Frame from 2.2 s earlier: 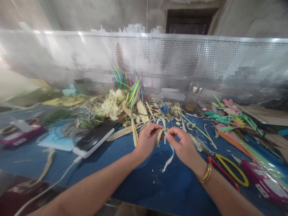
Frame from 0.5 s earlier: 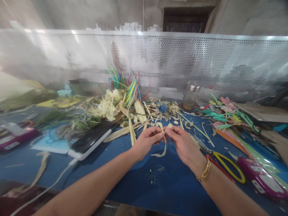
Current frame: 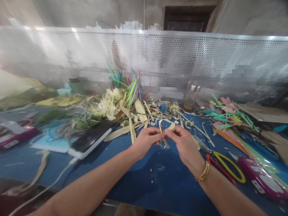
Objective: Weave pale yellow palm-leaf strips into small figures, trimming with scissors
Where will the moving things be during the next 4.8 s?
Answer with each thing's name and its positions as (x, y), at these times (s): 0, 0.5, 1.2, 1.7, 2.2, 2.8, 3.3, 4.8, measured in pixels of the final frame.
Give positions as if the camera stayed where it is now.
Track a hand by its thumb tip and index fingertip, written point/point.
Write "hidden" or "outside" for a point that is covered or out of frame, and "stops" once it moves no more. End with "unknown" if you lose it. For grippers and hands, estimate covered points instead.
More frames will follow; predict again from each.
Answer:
left hand: (167, 135)/(166, 137) (168, 137)/(167, 136) (168, 139)/(164, 142) (168, 140)/(166, 142) (163, 133)/(160, 132) (162, 131)/(157, 128) (160, 130)/(156, 128) (164, 132)/(162, 132)
right hand: (167, 130)/(168, 135) (172, 126)/(174, 126) (165, 132)/(167, 137) (165, 131)/(167, 136) (162, 136)/(167, 137) (162, 137)/(164, 145) (162, 137)/(164, 144) (173, 125)/(169, 128)

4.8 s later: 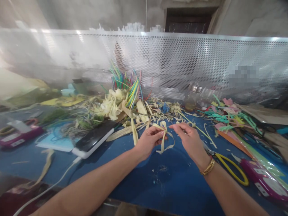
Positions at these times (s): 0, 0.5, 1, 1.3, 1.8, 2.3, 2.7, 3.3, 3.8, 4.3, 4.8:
pale yellow palm-leaf strip weaving: (165, 132) (166, 132) (165, 132) (165, 132) (164, 131) (162, 131) (165, 133) (166, 138) (164, 139) (164, 138) (165, 133)
left hand: (166, 133)/(164, 132) (167, 134)/(167, 136) (167, 133)/(165, 137) (166, 132)/(165, 137) (165, 132)/(165, 132) (164, 131)/(162, 132) (167, 134)/(165, 135) (170, 138)/(167, 140) (172, 144)/(168, 148) (172, 148)/(169, 150) (166, 131)/(166, 136)
right hand: (175, 126)/(171, 129) (169, 131)/(167, 130) (167, 132)/(165, 131) (166, 132)/(165, 133) (170, 129)/(171, 132) (163, 138)/(165, 143) (173, 127)/(171, 132) (168, 131)/(171, 138) (164, 136)/(167, 137) (164, 137)/(166, 141) (175, 126)/(171, 130)

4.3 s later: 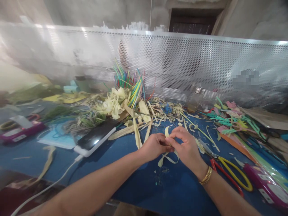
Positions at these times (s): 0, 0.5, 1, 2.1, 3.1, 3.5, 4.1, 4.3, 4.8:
pale yellow palm-leaf strip weaving: (167, 139) (168, 134) (169, 138) (166, 135) (165, 131) (169, 134) (169, 136) (167, 135) (165, 134)
left hand: (175, 150)/(172, 152) (170, 132)/(169, 138) (174, 141)/(171, 144) (169, 132)/(166, 138) (166, 130)/(163, 133) (171, 134)/(170, 138) (170, 134)/(166, 138) (169, 133)/(164, 138) (168, 132)/(163, 139)
right hand: (168, 138)/(169, 143) (179, 127)/(174, 131) (171, 133)/(172, 139) (171, 133)/(173, 141) (166, 138)/(168, 145) (174, 130)/(170, 134) (174, 131)/(175, 135) (175, 129)/(177, 136) (170, 136)/(167, 133)

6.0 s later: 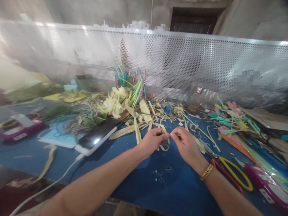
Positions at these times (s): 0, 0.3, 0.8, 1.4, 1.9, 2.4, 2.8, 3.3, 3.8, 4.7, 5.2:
pale yellow palm-leaf strip weaving: (166, 135) (168, 136) (169, 133) (165, 132) (165, 132) (167, 132) (170, 132) (169, 132) (170, 138) (167, 129) (168, 131)
left hand: (172, 135)/(165, 141) (170, 132)/(169, 138) (172, 135)/(168, 134) (171, 134)/(167, 131) (169, 132)/(164, 136) (170, 134)/(166, 132) (171, 134)/(169, 135) (171, 135)/(169, 138) (173, 139)/(167, 147) (167, 129)/(168, 130) (172, 134)/(171, 136)
right hand: (172, 134)/(173, 139) (174, 132)/(174, 138) (176, 131)/(177, 127) (169, 136)/(170, 135) (171, 136)/(172, 141) (174, 133)/(173, 133) (172, 135)/(172, 135) (174, 133)/(172, 129) (171, 134)/(173, 138) (174, 132)/(178, 132) (175, 135)/(173, 133)

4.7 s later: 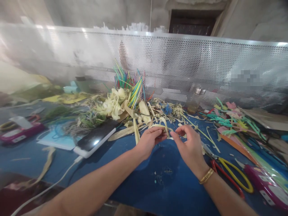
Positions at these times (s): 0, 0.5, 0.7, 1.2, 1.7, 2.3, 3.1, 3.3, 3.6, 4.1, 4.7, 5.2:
left hand: (165, 130)/(167, 131) (171, 135)/(170, 137) (171, 135)/(168, 138) (168, 135)/(164, 141) (167, 135)/(166, 133) (167, 137)/(167, 137) (163, 132)/(164, 132) (163, 131)/(163, 132) (164, 132)/(164, 131) (163, 131)/(163, 131) (170, 136)/(167, 134) (169, 133)/(166, 137)
right hand: (173, 133)/(177, 133) (174, 136)/(172, 134) (173, 135)/(171, 135) (171, 136)/(170, 138) (171, 136)/(172, 136) (172, 134)/(176, 144) (173, 133)/(171, 139) (172, 134)/(170, 137) (171, 135)/(172, 138) (171, 135)/(170, 135) stops

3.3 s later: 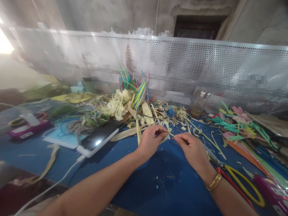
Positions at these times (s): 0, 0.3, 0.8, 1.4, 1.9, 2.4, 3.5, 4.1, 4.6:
pale yellow palm-leaf strip weaving: (168, 133) (168, 133) (167, 132) (172, 136) (170, 138) (167, 140) (172, 133) (170, 136) (176, 134)
left hand: (166, 134)/(167, 135) (167, 135)/(167, 134) (167, 134)/(166, 134) (173, 139)/(170, 138) (173, 136)/(169, 140) (171, 138)/(167, 138) (175, 138)/(170, 139) (172, 143)/(168, 143) (173, 139)/(176, 136)

